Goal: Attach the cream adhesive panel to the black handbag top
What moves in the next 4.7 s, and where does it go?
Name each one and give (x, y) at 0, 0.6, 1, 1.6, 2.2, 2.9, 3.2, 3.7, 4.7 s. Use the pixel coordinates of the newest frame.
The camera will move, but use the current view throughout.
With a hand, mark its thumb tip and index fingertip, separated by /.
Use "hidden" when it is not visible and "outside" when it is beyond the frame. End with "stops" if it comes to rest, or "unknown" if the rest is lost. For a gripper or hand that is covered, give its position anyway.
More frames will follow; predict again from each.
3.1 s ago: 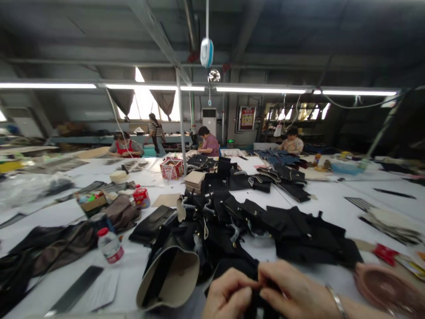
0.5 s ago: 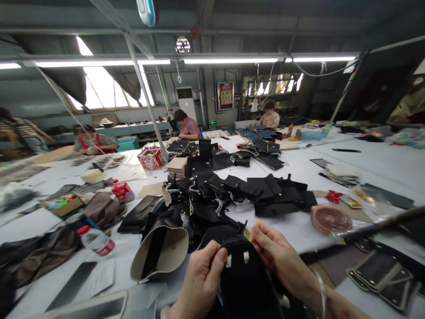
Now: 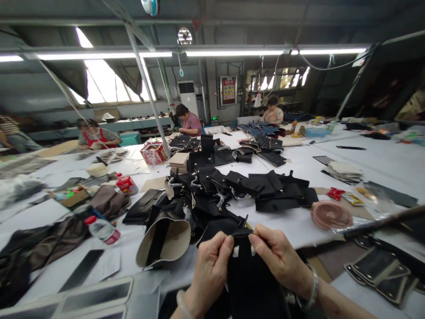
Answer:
black handbag body: (251, 276) (247, 262) (244, 266) (252, 274) (265, 312) (245, 288) (259, 287) outside outside
left hand: (230, 238)/(227, 259) (237, 239)/(236, 226) (235, 241)/(241, 233) (244, 245)/(247, 240) (248, 241)/(248, 238) (221, 222)/(219, 222) (237, 228)/(233, 228) (283, 276)/(282, 281) unknown
right hand: (250, 234)/(262, 251) (246, 236)/(259, 253) (250, 234)/(254, 245) (258, 250)/(261, 249) (250, 245)/(252, 245) (278, 280)/(259, 285) (302, 294)/(281, 277) outside outside

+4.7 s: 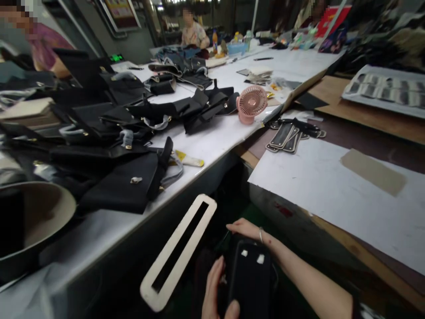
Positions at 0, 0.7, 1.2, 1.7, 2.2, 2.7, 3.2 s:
black handbag body: (251, 279) outside outside outside outside outside outside
right hand: (225, 226)/(234, 234) (217, 309)/(221, 315) outside outside outside outside outside/(280, 315)

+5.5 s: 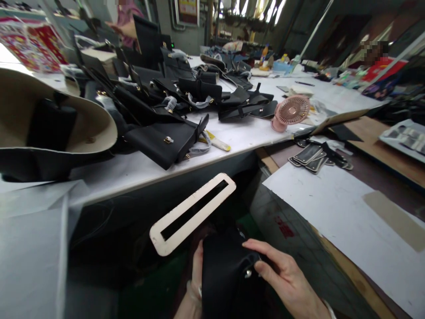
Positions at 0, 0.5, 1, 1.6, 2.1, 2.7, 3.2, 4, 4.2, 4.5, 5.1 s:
black handbag body: (227, 273) (235, 286) (250, 290) (261, 294) (263, 295) (256, 294) (254, 293) (256, 287) (258, 289) (258, 291) (253, 295)
left hand: (202, 230)/(224, 230) (221, 245)/(223, 246) (246, 262)/(251, 262) (251, 272)/(256, 280) (249, 274)/(252, 282) (252, 271)/(252, 278) (245, 273)/(250, 276) (247, 257)/(248, 267) (250, 259)/(252, 258) (255, 257)/(260, 258) (257, 258)/(258, 266)
right hand: (255, 260)/(244, 244) (259, 269)/(249, 252) (260, 266)/(250, 249) (261, 267)/(250, 257) (260, 266)/(255, 264) (261, 267)/(255, 264) (262, 268)/(261, 268) (264, 255)/(260, 255) (267, 258)/(265, 261) (267, 264)/(264, 263) (263, 265)/(261, 267)

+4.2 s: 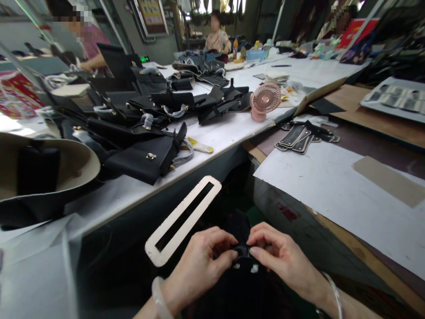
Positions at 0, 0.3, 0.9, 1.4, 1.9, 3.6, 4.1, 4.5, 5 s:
left hand: (235, 253)/(238, 252) (240, 250)/(246, 250) (242, 251)/(244, 258) (238, 254)/(239, 258) (246, 254)/(245, 250) unknown

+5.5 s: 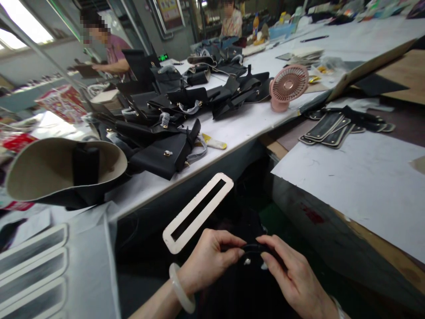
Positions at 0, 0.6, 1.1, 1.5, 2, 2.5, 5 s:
black handbag body: (249, 276) (250, 278) (252, 276) (253, 273) (261, 277) (259, 280) hidden
left hand: (243, 254)/(249, 250) (242, 251)/(247, 252) (249, 252)/(249, 249) (246, 245)/(250, 245) (255, 254)/(258, 242) (253, 249)/(256, 248) unknown
right hand: (265, 255)/(259, 242) (265, 254)/(258, 243) (267, 253)/(260, 241) (267, 249)/(259, 241) (261, 243)/(263, 248) (261, 247)/(264, 250) unknown

